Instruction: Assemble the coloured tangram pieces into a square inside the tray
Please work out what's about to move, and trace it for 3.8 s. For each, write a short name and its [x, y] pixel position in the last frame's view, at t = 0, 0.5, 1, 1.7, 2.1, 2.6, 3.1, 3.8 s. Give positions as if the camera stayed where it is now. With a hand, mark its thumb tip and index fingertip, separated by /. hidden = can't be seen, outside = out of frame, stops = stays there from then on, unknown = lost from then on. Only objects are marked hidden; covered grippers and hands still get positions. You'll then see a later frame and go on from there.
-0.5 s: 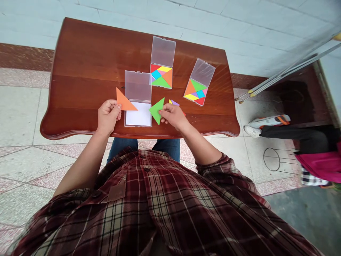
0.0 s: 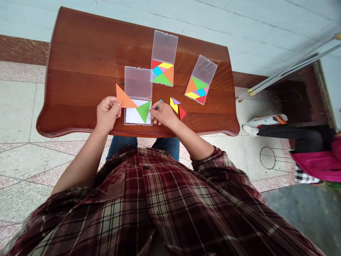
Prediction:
large orange triangle: [124, 100] [124, 99] [126, 100] [125, 99] [132, 110] [132, 110] [134, 116] [133, 111]
left hand: [122, 101]/[118, 104] [122, 101]/[119, 104] [124, 102]/[120, 105] [123, 103]/[120, 105] [129, 111]/[126, 112] [130, 115]/[127, 113] [128, 117]/[128, 113] [124, 111]/[125, 108]
right hand: [150, 111]/[151, 111] [143, 118]/[139, 110] [146, 119]/[142, 112] [150, 109]/[146, 104] [159, 117]/[156, 118] stops

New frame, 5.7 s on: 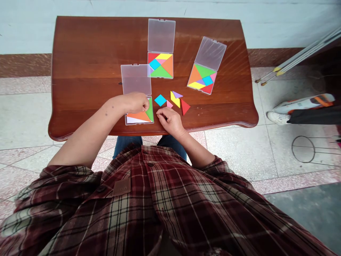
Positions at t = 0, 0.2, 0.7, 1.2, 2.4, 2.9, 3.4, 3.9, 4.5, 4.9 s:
left hand: [139, 112]/[142, 113] [139, 113]/[142, 114] [140, 107]/[140, 111] [140, 106]/[141, 106] [137, 109]/[138, 110] [136, 110]/[135, 109] [135, 109]/[135, 109] [135, 108]/[136, 108] [138, 111]/[139, 112] [137, 110]/[138, 111]

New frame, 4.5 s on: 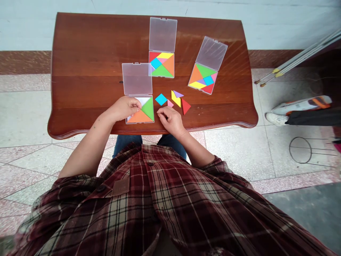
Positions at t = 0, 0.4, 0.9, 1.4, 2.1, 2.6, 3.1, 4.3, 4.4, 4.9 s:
left hand: [139, 110]/[140, 111] [138, 109]/[139, 110] [138, 109]/[139, 111] [132, 108]/[135, 109] [139, 124]/[142, 115] [128, 115]/[132, 113] [129, 115]/[132, 115] [126, 114]/[129, 113] stops
right hand: [161, 114]/[157, 116] [160, 114]/[157, 116] [160, 114]/[157, 116] [161, 114]/[158, 116] [160, 114]/[157, 116] [158, 116]/[154, 116] [161, 115]/[156, 115] [177, 102]/[177, 97] [177, 102]/[179, 98] [177, 102]/[179, 100]

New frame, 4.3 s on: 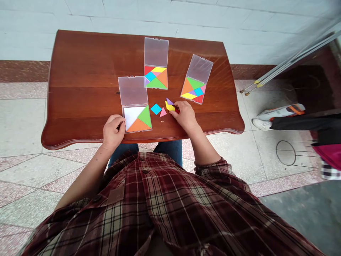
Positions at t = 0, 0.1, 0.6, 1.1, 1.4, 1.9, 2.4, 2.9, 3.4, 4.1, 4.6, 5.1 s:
yellow parallelogram: [170, 107] [170, 107] [170, 107] [171, 108] [162, 107] [139, 108] [137, 108] [137, 108] [136, 108] stops
right hand: [171, 111]/[172, 107] [172, 111]/[173, 108] [172, 111]/[173, 109] [173, 113]/[174, 112] [165, 112]/[166, 111] [144, 110]/[143, 109] [142, 110]/[140, 109] [142, 111]/[141, 108] [144, 107]/[141, 109] [141, 112]/[140, 109] [139, 113]/[141, 108] [140, 109]/[140, 109]

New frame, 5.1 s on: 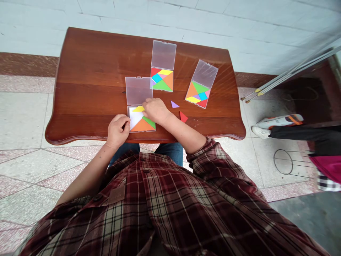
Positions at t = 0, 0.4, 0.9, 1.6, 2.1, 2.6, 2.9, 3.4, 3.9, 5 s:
yellow parallelogram: [139, 109] [137, 107] [131, 116] [132, 122] stops
right hand: [145, 109]/[145, 109] [144, 105]/[143, 107] [139, 118]/[137, 121] [139, 123]/[139, 127] [132, 121]/[130, 116] [135, 122]/[131, 119] [135, 123]/[131, 120] [136, 113]/[131, 115] [137, 111]/[132, 115] [188, 117]/[185, 113]

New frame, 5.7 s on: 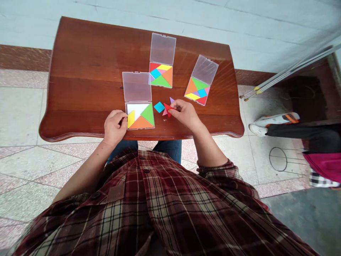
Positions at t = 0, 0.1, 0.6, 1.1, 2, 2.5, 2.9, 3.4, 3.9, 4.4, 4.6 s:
red triangle: [168, 109] [153, 106] [134, 106] [132, 109] [130, 107] stops
left hand: [125, 119]/[128, 119] [125, 120]/[128, 119] [126, 121]/[129, 120] [126, 120]/[129, 120] [125, 120]/[129, 119] [127, 119]/[129, 115] [134, 118]/[127, 109] [132, 116]/[127, 107] [132, 116]/[126, 107] stops
right hand: [168, 111]/[170, 112] [156, 108]/[155, 108] [137, 101]/[133, 105] [134, 103]/[130, 109] [139, 97]/[133, 98] [173, 115]/[168, 116] [174, 120]/[169, 119] [174, 120]/[168, 119] [174, 120]/[169, 119] [158, 113]/[158, 104] [157, 112]/[157, 102]

